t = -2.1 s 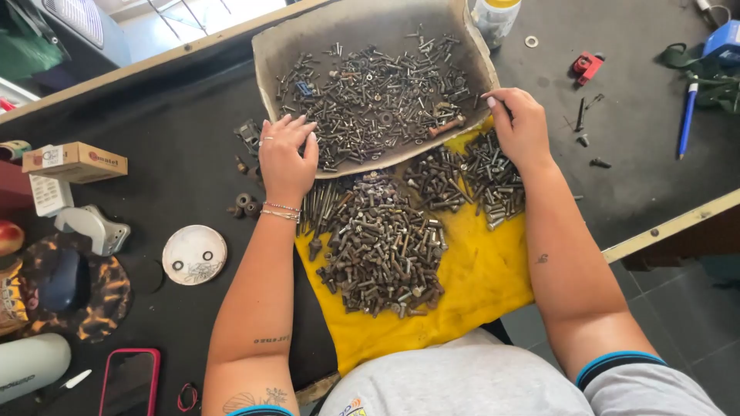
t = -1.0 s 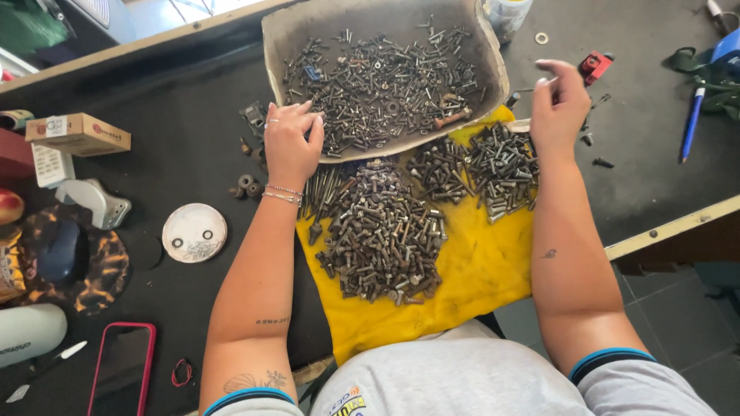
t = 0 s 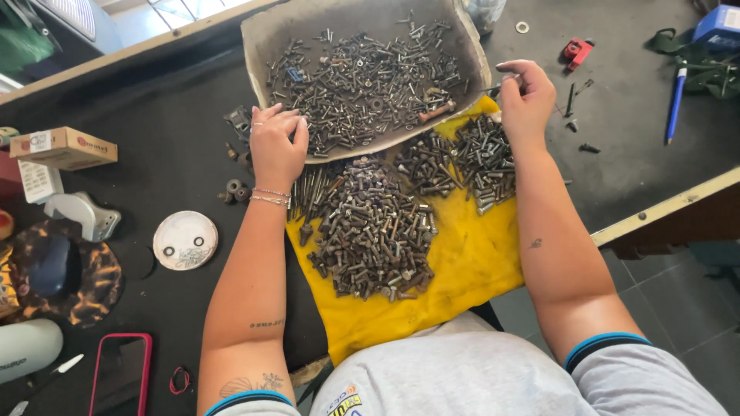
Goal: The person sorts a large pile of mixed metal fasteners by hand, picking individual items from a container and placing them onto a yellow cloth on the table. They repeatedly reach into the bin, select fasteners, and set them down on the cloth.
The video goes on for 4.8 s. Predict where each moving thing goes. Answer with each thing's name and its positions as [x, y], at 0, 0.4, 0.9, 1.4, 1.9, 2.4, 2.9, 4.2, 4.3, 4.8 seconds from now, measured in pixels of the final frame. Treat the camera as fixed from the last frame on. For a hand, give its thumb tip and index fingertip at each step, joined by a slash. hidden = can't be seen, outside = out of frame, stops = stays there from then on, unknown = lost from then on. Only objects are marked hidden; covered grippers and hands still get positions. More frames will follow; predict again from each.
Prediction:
long thin metal screw: [496, 87] [490, 88] [483, 88] [468, 93] [460, 91] [456, 92] [443, 100] stops
right hand: [511, 79]/[497, 70] [506, 83]/[491, 73] [493, 85]/[480, 80] [479, 89]/[467, 82] [477, 86]/[466, 71] [471, 89]/[461, 80] [458, 101]/[452, 93] stops

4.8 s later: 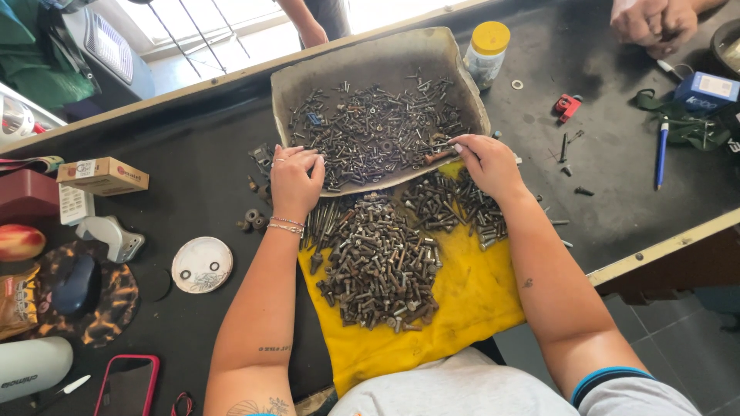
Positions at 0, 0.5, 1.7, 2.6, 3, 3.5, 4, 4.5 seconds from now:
left hand: [321, 159]/[322, 156] [321, 160]/[322, 157] [321, 159]/[322, 156] [321, 159]/[322, 157] [325, 154]/[322, 139] outside unknown

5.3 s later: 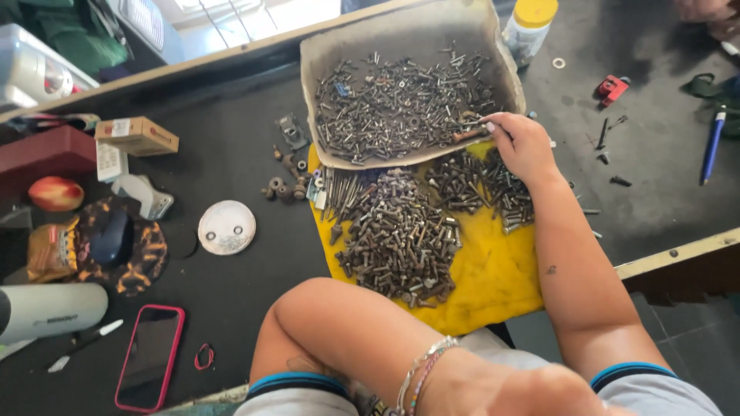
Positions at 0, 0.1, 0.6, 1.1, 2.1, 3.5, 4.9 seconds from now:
left hand: outside/[564, 405] [503, 370]/[517, 372] [348, 159]/[374, 149] [409, 161]/[351, 139] [358, 124]/[346, 94] [352, 134]/[355, 131] [353, 134]/[357, 131]

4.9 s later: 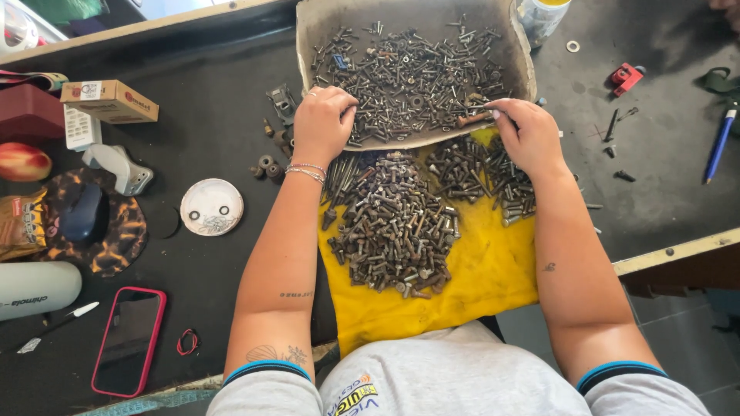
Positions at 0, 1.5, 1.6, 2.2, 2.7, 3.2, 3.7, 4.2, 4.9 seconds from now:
long thin metal screw: [481, 110] [483, 109] [482, 109] [484, 109] [480, 111] [540, 91] [609, 69] [632, 72] [601, 75]
right hand: [497, 112]/[490, 106] [498, 112]/[489, 105] [498, 112]/[489, 105] [497, 114]/[489, 105] [499, 118]/[489, 104] [567, 83]/[568, 64] [618, 73]/[615, 74] [631, 77]/[619, 100] [604, 80]/[613, 69]

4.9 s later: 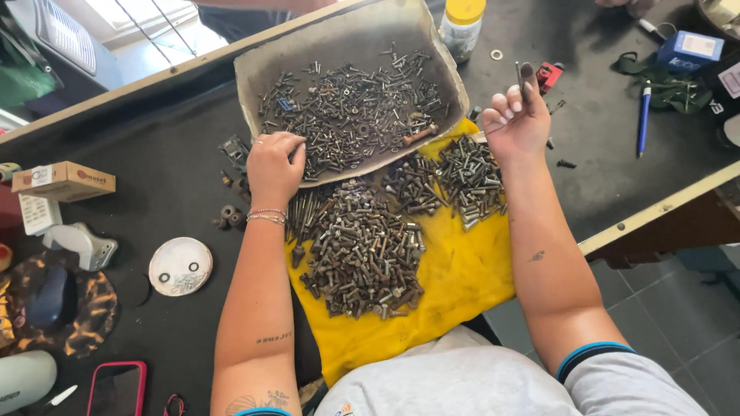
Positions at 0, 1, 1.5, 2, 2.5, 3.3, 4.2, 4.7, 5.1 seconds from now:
long thin metal screw: [520, 81] [601, 67] [560, 69] [514, 74] [495, 85] [495, 80] [503, 93] stops
right hand: [525, 85]/[529, 74] [600, 77]/[591, 98] [566, 73]/[575, 80] [522, 80]/[529, 62] [508, 84]/[508, 66] [506, 85]/[502, 65] [514, 86]/[513, 78] [505, 92]/[503, 81] [505, 92]/[503, 82]

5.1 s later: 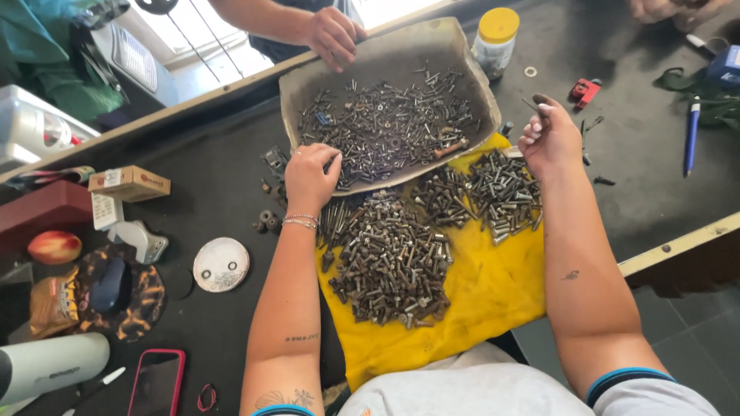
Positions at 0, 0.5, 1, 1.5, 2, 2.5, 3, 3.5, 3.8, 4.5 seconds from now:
long thin metal screw: [532, 106] [530, 106] [597, 106] [691, 107] [673, 102] [667, 100] [549, 99] [537, 102] [552, 83] [689, 106]
right hand: [540, 105]/[538, 95] [539, 104]/[537, 94] [557, 89]/[553, 76] [667, 110]/[658, 99] [650, 109]/[628, 106] [644, 108]/[623, 106] [565, 96]/[553, 102] [539, 101]/[534, 108] [555, 91]/[543, 99] [693, 122]/[659, 129]

